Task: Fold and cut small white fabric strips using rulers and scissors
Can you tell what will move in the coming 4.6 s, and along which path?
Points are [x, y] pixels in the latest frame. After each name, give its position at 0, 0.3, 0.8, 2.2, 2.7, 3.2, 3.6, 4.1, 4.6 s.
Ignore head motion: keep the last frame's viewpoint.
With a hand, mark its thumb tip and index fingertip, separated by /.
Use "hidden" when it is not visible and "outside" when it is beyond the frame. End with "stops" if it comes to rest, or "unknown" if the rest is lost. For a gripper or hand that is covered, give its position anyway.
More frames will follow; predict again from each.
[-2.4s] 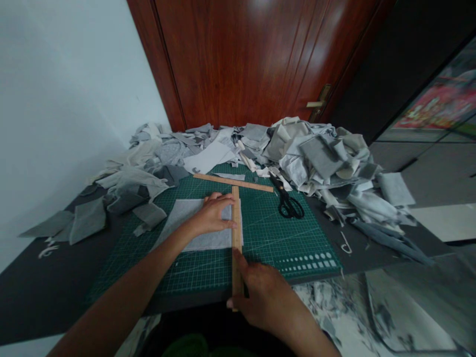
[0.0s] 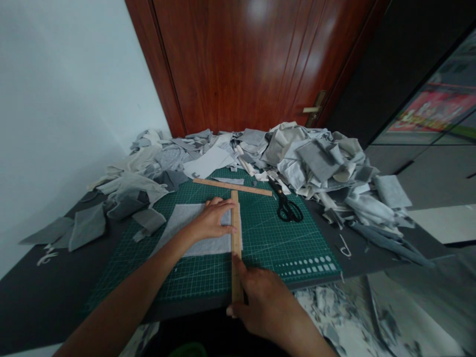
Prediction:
small pink tailor's chalk: hidden hidden hidden hidden hidden [243, 191] [243, 199] [241, 200] [241, 205]
right hand: [234, 313]/[235, 257] [234, 311]/[235, 256] [234, 311]/[236, 255] [231, 312]/[235, 255] [247, 286]/[233, 266] [238, 190]/[241, 192] [242, 198]/[241, 196] [242, 201]/[238, 202] [240, 205]/[237, 205]

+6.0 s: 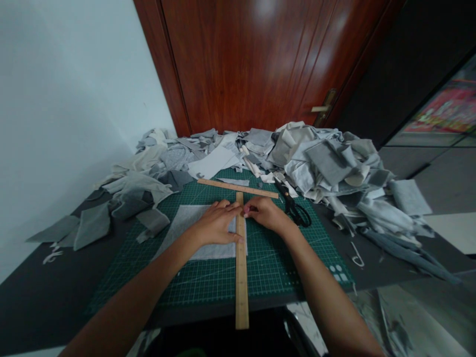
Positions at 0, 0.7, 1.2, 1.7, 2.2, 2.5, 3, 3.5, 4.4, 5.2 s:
small pink tailor's chalk: [245, 213] [248, 214] [248, 229] [250, 222] [246, 232] [248, 246] [248, 235] [247, 237] [248, 260] [247, 249]
right hand: [247, 215]/[245, 215] [245, 216]/[246, 212] [246, 231]/[246, 228] [247, 224]/[248, 220] [246, 232]/[245, 231] [247, 247]/[246, 246] [248, 234]/[246, 231] [247, 235]/[245, 235] [248, 259]/[245, 260] [247, 248]/[244, 251]

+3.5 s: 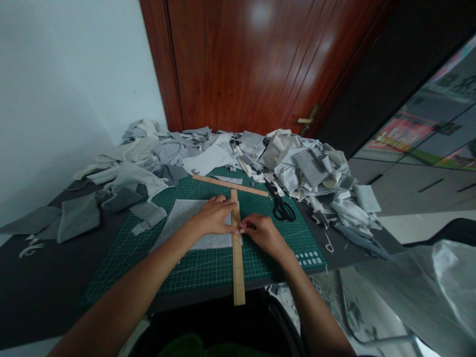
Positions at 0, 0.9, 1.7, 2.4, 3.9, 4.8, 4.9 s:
small pink tailor's chalk: [242, 230] [244, 249] [243, 240] [244, 248] [241, 204] stops
right hand: [242, 229]/[240, 228] [243, 249]/[241, 249] [243, 239]/[240, 241] [244, 247]/[241, 249] [240, 204]/[238, 205] stops

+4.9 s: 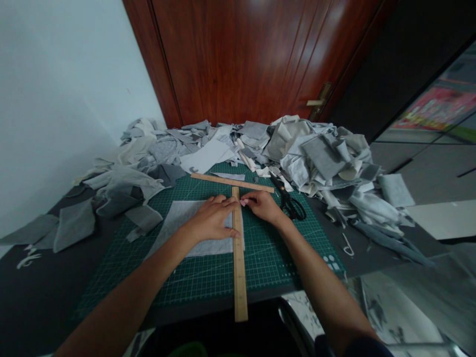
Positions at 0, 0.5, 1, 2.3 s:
small pink tailor's chalk: [243, 202] [244, 212] [245, 215] [245, 217]
right hand: [245, 202]/[239, 204] [245, 210]/[242, 215] [247, 213]/[242, 217] [246, 216]/[242, 219]

